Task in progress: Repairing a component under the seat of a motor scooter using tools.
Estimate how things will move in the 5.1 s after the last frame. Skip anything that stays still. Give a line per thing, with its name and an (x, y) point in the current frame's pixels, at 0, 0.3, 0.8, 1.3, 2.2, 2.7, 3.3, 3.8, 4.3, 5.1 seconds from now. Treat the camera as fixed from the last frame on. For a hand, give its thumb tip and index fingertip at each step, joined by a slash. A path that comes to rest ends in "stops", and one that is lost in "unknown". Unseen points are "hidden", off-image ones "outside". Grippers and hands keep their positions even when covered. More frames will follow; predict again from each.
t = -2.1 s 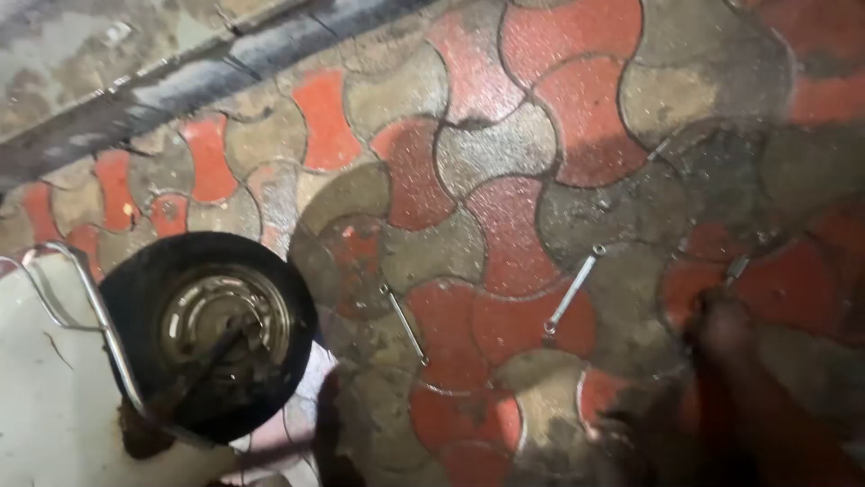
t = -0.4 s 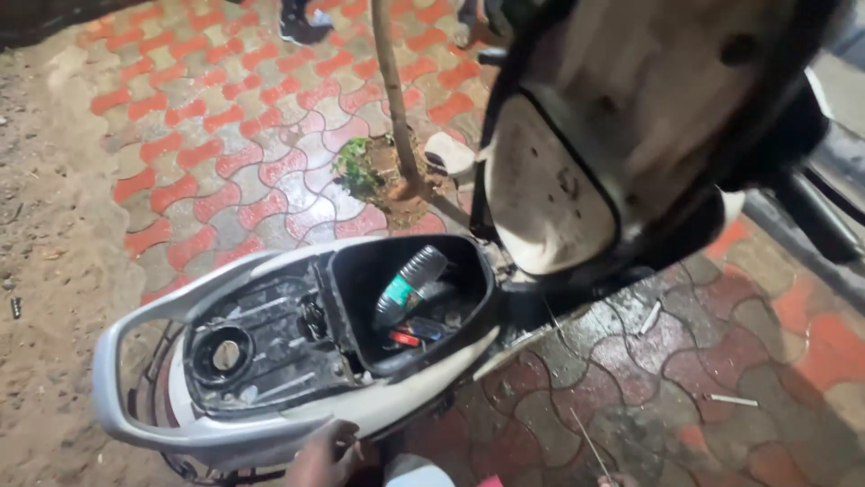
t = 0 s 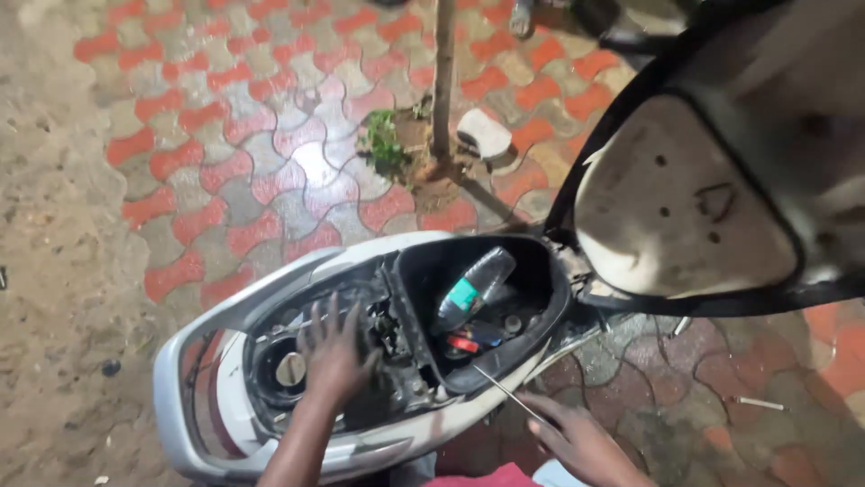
long screwdriver with metal shaft: (524, 407) (428, 366) (408, 377) (407, 367) (398, 356) (396, 338) (398, 336) (412, 346) (424, 355) (426, 361)
left hand: (375, 351)/(352, 303) (378, 332)/(362, 280) (383, 328)/(365, 276) (383, 327)/(366, 279) (382, 326)/(367, 278) (385, 325)/(369, 280) (390, 326)/(373, 282) (386, 325)/(372, 279) (393, 352)/(368, 279) (413, 342)/(420, 348)
right hand: (530, 418)/(520, 385) (437, 385)/(431, 363) (406, 387)/(404, 364) (414, 385)/(410, 368) (407, 387)/(404, 355) (405, 364)/(402, 348) (414, 353)/(410, 342) (412, 304)/(415, 300) (441, 372)/(443, 359) (436, 389)/(428, 357)

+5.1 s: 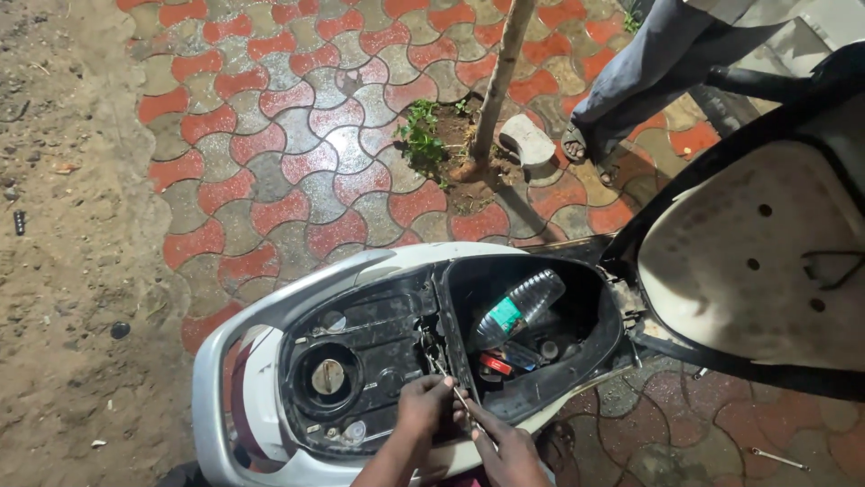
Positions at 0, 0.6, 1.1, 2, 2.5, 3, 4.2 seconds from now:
long screwdriver with metal shaft: (465, 402) (463, 399) (473, 419) (475, 422) (465, 406) (455, 402) (452, 384)
left hand: (450, 378)/(456, 385) (449, 377)/(456, 382) (449, 379)/(453, 383) (460, 391)/(465, 397) (445, 375)/(453, 376) (439, 367)/(449, 367) (443, 360)/(446, 365)
right hand: (478, 437)/(470, 400) (473, 427)/(466, 393) (558, 414)/(549, 397) (484, 459)/(480, 428) (471, 434)/(467, 404) (467, 432)/(465, 403) (464, 400)/(478, 373)

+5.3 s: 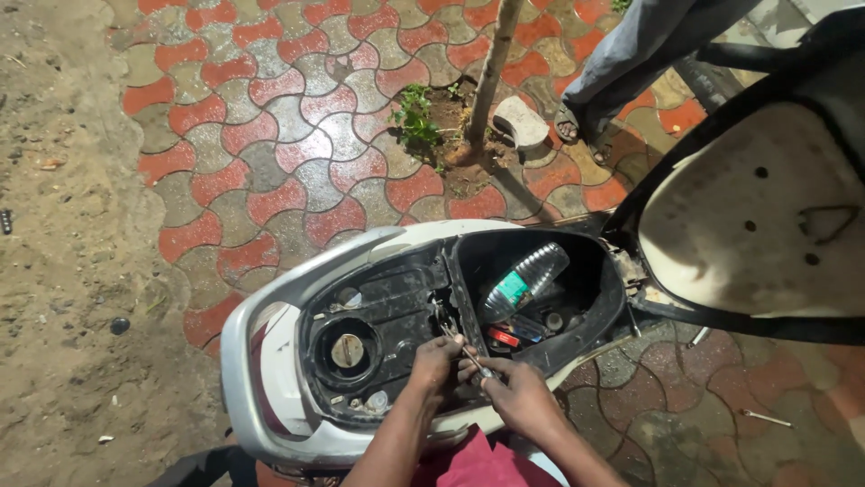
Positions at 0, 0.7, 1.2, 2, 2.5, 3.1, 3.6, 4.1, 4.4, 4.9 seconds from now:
long screwdriver with metal shaft: (474, 361) (470, 359) (467, 367) (516, 400) (521, 364) (490, 321) (492, 323) (499, 339) (497, 351) (489, 359)
left hand: (459, 332)/(463, 340) (460, 332)/(466, 340) (450, 336)/(457, 342) (456, 317)/(438, 250) (446, 314)/(443, 250) (430, 304)/(441, 256) (431, 304)/(441, 258) (442, 309)/(439, 259) (449, 317)/(438, 254) (448, 320)/(435, 255)
right hand: (486, 380)/(481, 359) (491, 377)/(506, 354) (494, 366)/(503, 340) (536, 427)/(525, 399) (540, 387)/(526, 362) (500, 316)/(493, 316) (502, 322)/(503, 327) (504, 346)/(498, 338) (509, 362)/(501, 352) (497, 372)/(494, 362)

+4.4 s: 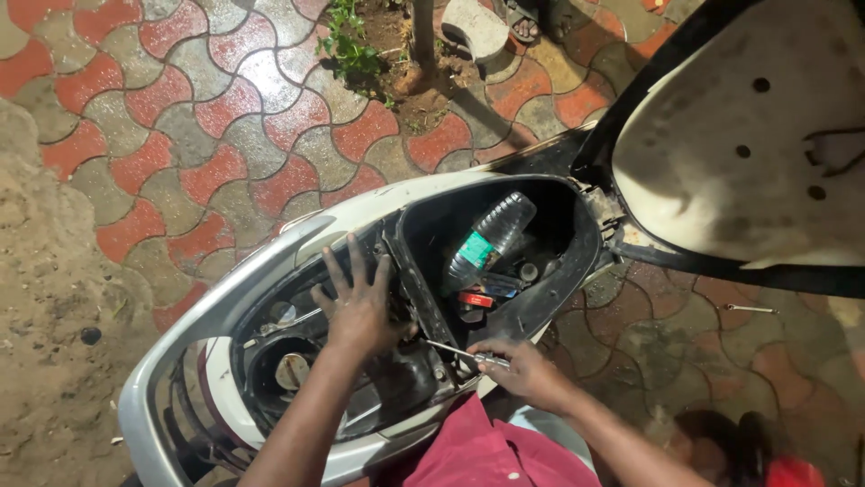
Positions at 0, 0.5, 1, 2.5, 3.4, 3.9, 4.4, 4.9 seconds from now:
long screwdriver with metal shaft: (469, 354) (464, 359) (452, 345) (446, 356) (451, 368) stops
left hand: (408, 330)/(385, 255) (408, 332)/(382, 254) (403, 325)/(385, 251) (392, 310)/(388, 238) (400, 315)/(391, 238) (412, 319)/(394, 239) stops
right hand: (483, 368)/(475, 353) (474, 374)/(471, 359) (456, 351)/(451, 344) (463, 365)/(453, 346) (458, 387)/(451, 364) (461, 377)/(454, 364) (468, 392)/(456, 356) (473, 398)/(456, 356)

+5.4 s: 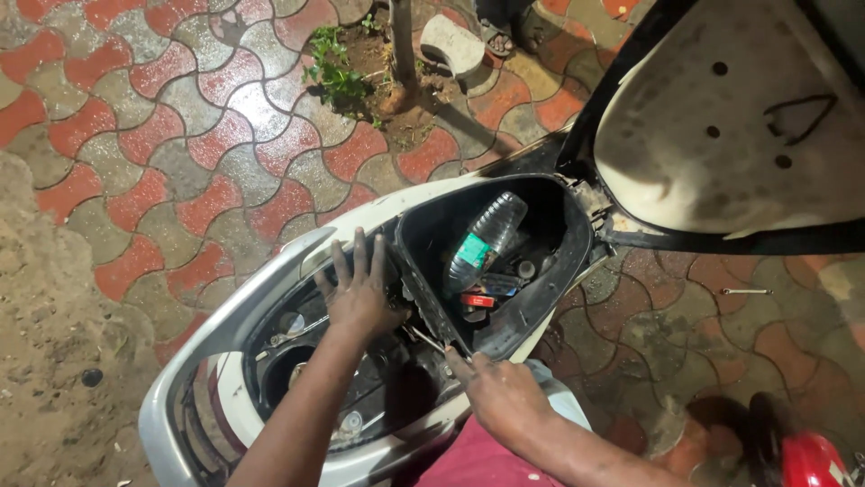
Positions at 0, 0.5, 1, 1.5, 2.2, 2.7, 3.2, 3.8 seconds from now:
long screwdriver with metal shaft: (446, 353) (443, 356) (453, 352) hidden hidden hidden hidden (392, 340)
left hand: (410, 318)/(380, 237) (404, 318)/(399, 233) (406, 317)/(402, 234) (404, 271)/(405, 235) (405, 279)/(403, 234) (394, 279)/(394, 233) (392, 297)/(391, 242) (394, 294)/(397, 242)
right hand: (483, 388)/(454, 347) (480, 389)/(453, 349) (471, 363)/(457, 343) (454, 323)/(455, 323) (444, 372)/(446, 367) (422, 376)/(425, 358) (406, 374)/(406, 369) (399, 353)/(406, 378)

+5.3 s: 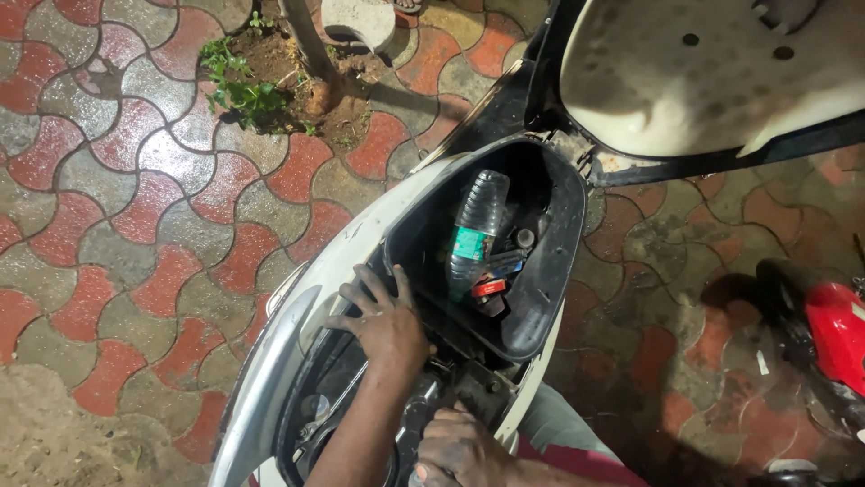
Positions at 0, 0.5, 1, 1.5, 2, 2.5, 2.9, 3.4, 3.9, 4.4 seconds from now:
long screwdriver with metal shaft: hidden hidden hidden hidden outside (711, 427) (754, 441) (802, 438) (773, 430) (535, 358)
left hand: (427, 347)/(394, 264) (432, 352)/(396, 266) (427, 353)/(394, 267) (438, 360)/(396, 268) (419, 337)/(398, 267) (416, 344)/(391, 272) (415, 330)/(390, 274) (427, 345)/(392, 280) (428, 354)/(395, 283) (430, 337)/(403, 266)
right hand: (423, 465)/(442, 462) outside/(459, 477) outside/(451, 484) outside/(446, 484) outside (758, 441)/(735, 408) outside outside outside (581, 318)/(578, 350)

